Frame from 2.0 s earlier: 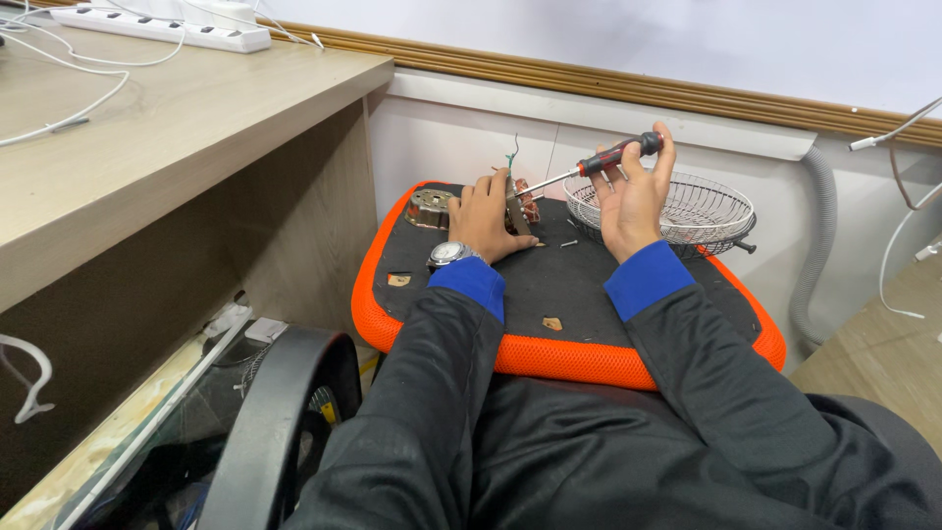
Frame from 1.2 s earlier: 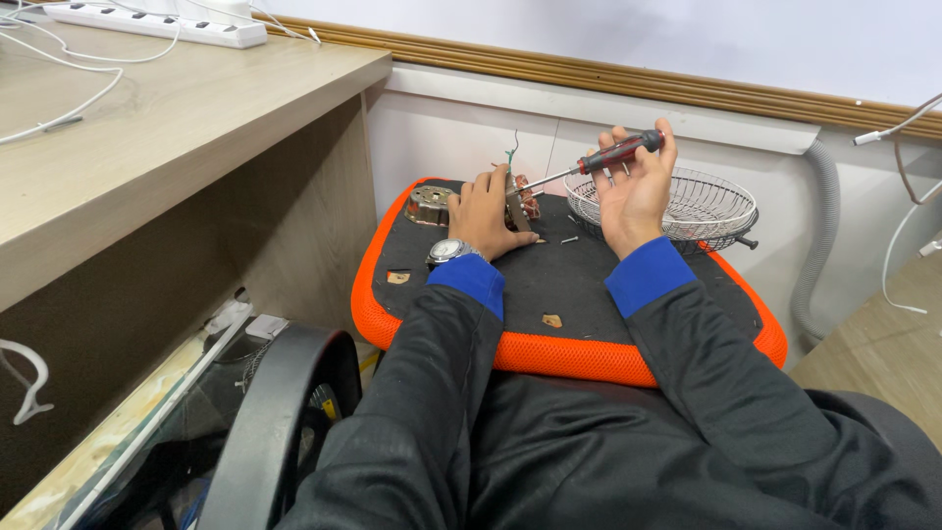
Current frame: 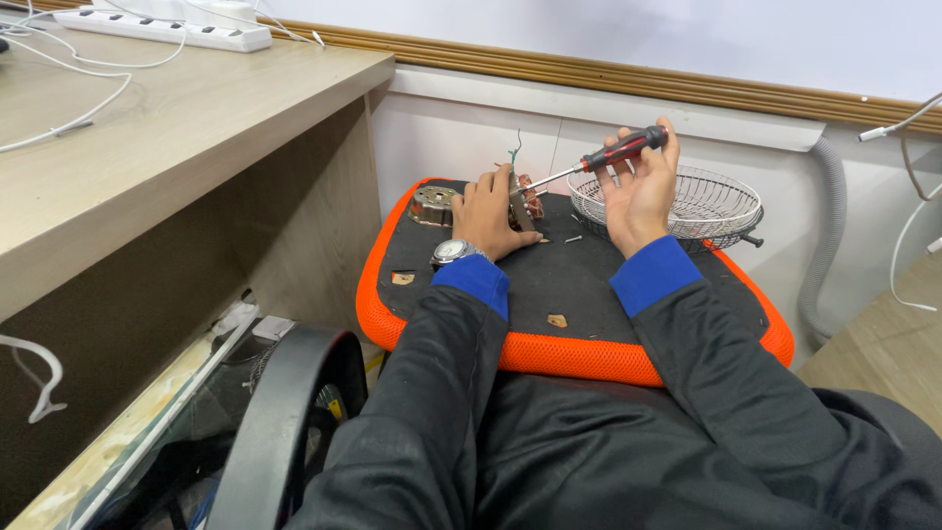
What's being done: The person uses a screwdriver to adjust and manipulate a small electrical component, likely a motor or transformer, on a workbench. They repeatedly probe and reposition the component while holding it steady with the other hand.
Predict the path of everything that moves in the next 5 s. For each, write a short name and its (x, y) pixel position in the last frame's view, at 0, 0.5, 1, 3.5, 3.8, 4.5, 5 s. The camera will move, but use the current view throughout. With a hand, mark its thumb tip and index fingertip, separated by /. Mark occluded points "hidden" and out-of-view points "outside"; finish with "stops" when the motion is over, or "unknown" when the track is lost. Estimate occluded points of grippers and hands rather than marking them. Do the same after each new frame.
red and black screwdriver: (596, 159) (597, 163) (598, 163) (655, 189) (646, 167) (619, 174) (618, 174)
small motor with copper windings: (521, 202) (523, 203) (522, 204) (555, 237) (551, 218) (538, 215) (539, 215)
left hand: (536, 242)/(506, 166) (536, 242)/(506, 165) (536, 244)/(506, 166) (812, 407)/(880, 371) (561, 231)/(536, 175) (558, 245)/(522, 183) (561, 246)/(518, 183)
right hand: (646, 139)/(665, 115) (653, 141)/(663, 123) (650, 144)/(662, 127) (693, 174)/(725, 164) (673, 157)/(721, 135) (662, 152)/(692, 128) (657, 156)/(695, 126)

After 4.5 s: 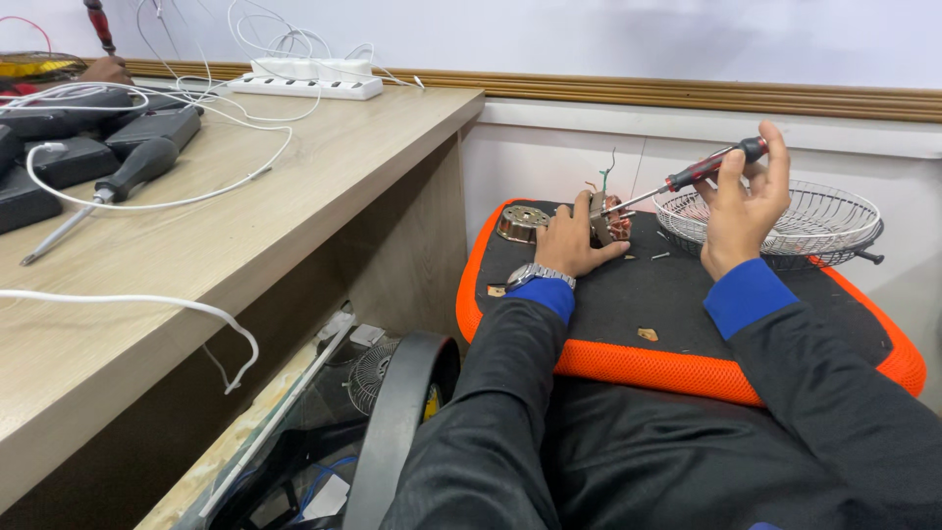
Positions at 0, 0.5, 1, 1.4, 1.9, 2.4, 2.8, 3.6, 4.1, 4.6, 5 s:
right hand: (734, 151)/(766, 125) (728, 156)/(769, 123) (733, 157)/(765, 132) (735, 161)/(767, 133) (742, 163)/(759, 146) (728, 160)/(763, 134) (726, 161)/(763, 135) (742, 163)/(764, 140) (743, 162)/(758, 138) (736, 171)/(754, 151) (745, 168)/(762, 148)

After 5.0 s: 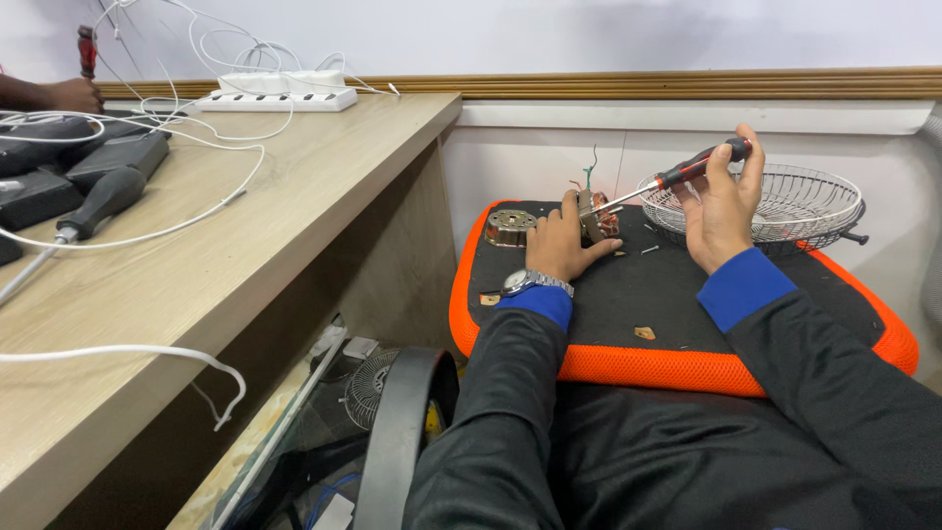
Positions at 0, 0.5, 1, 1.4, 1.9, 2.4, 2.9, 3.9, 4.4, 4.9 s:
red and black screwdriver: (673, 177) (668, 176) (673, 175) (670, 176) (674, 185) (674, 180) (707, 179) (700, 182) (696, 186) (693, 186)
left hand: (620, 248)/(571, 192) (619, 247)/(570, 191) (619, 247)/(570, 191) (619, 247)/(571, 191) (619, 247)/(570, 191) (621, 247)/(573, 190) (617, 247)/(581, 188) (603, 190)/(586, 193) (589, 192)/(587, 192) (587, 191)/(581, 208)
right hand: (725, 149)/(740, 128) (722, 152)/(739, 128) (732, 153)/(739, 127) (732, 148)/(733, 132) (759, 147)/(717, 152) (768, 152)/(717, 145) (798, 140)/(761, 154) (800, 137)/(745, 154) (798, 154)/(748, 166) (792, 159)/(743, 169)

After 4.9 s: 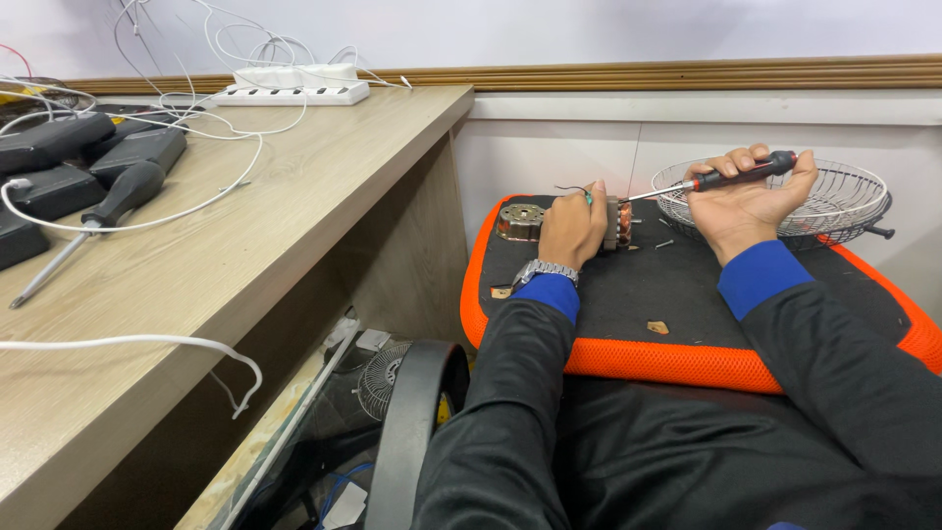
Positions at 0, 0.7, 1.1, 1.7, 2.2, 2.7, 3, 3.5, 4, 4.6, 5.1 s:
red and black screwdriver: (709, 180) (705, 167) (703, 166) (705, 165) (702, 164) (704, 169) (702, 165) (703, 166) hidden hidden (701, 161)
right hand: (814, 151)/(762, 162) (776, 127)/(773, 116) (759, 137)/(783, 113) (746, 137)/(776, 117) (749, 141)/(779, 118) (756, 144)/(779, 121) (748, 140)/(779, 118) (760, 141)/(776, 122) (760, 138)/(770, 121) (767, 136)/(770, 123) (769, 137)/(777, 115)

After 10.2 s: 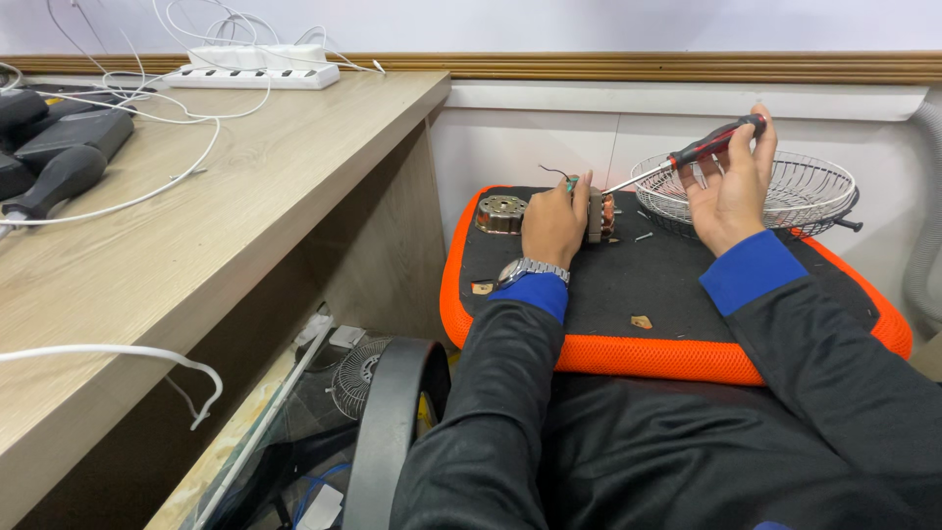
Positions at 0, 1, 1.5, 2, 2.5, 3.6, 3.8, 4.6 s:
red and black screwdriver: (684, 156) (684, 161) (684, 161) (687, 157) (686, 157) (707, 154) (710, 156) (713, 160)
left hand: (586, 176)/(575, 191) (586, 176)/(579, 187) (588, 177)/(579, 189) (592, 178)/(579, 188) (613, 243)/(579, 177) (621, 233)/(593, 176) (627, 217)/(585, 177) (624, 250)/(594, 188)
right hand: (749, 128)/(758, 109) (743, 135)/(756, 116) (745, 136)/(758, 118) (738, 132)/(761, 111) (724, 132)/(760, 110) (750, 134)/(786, 119) (752, 135)/(790, 121) (752, 141)/(793, 127)

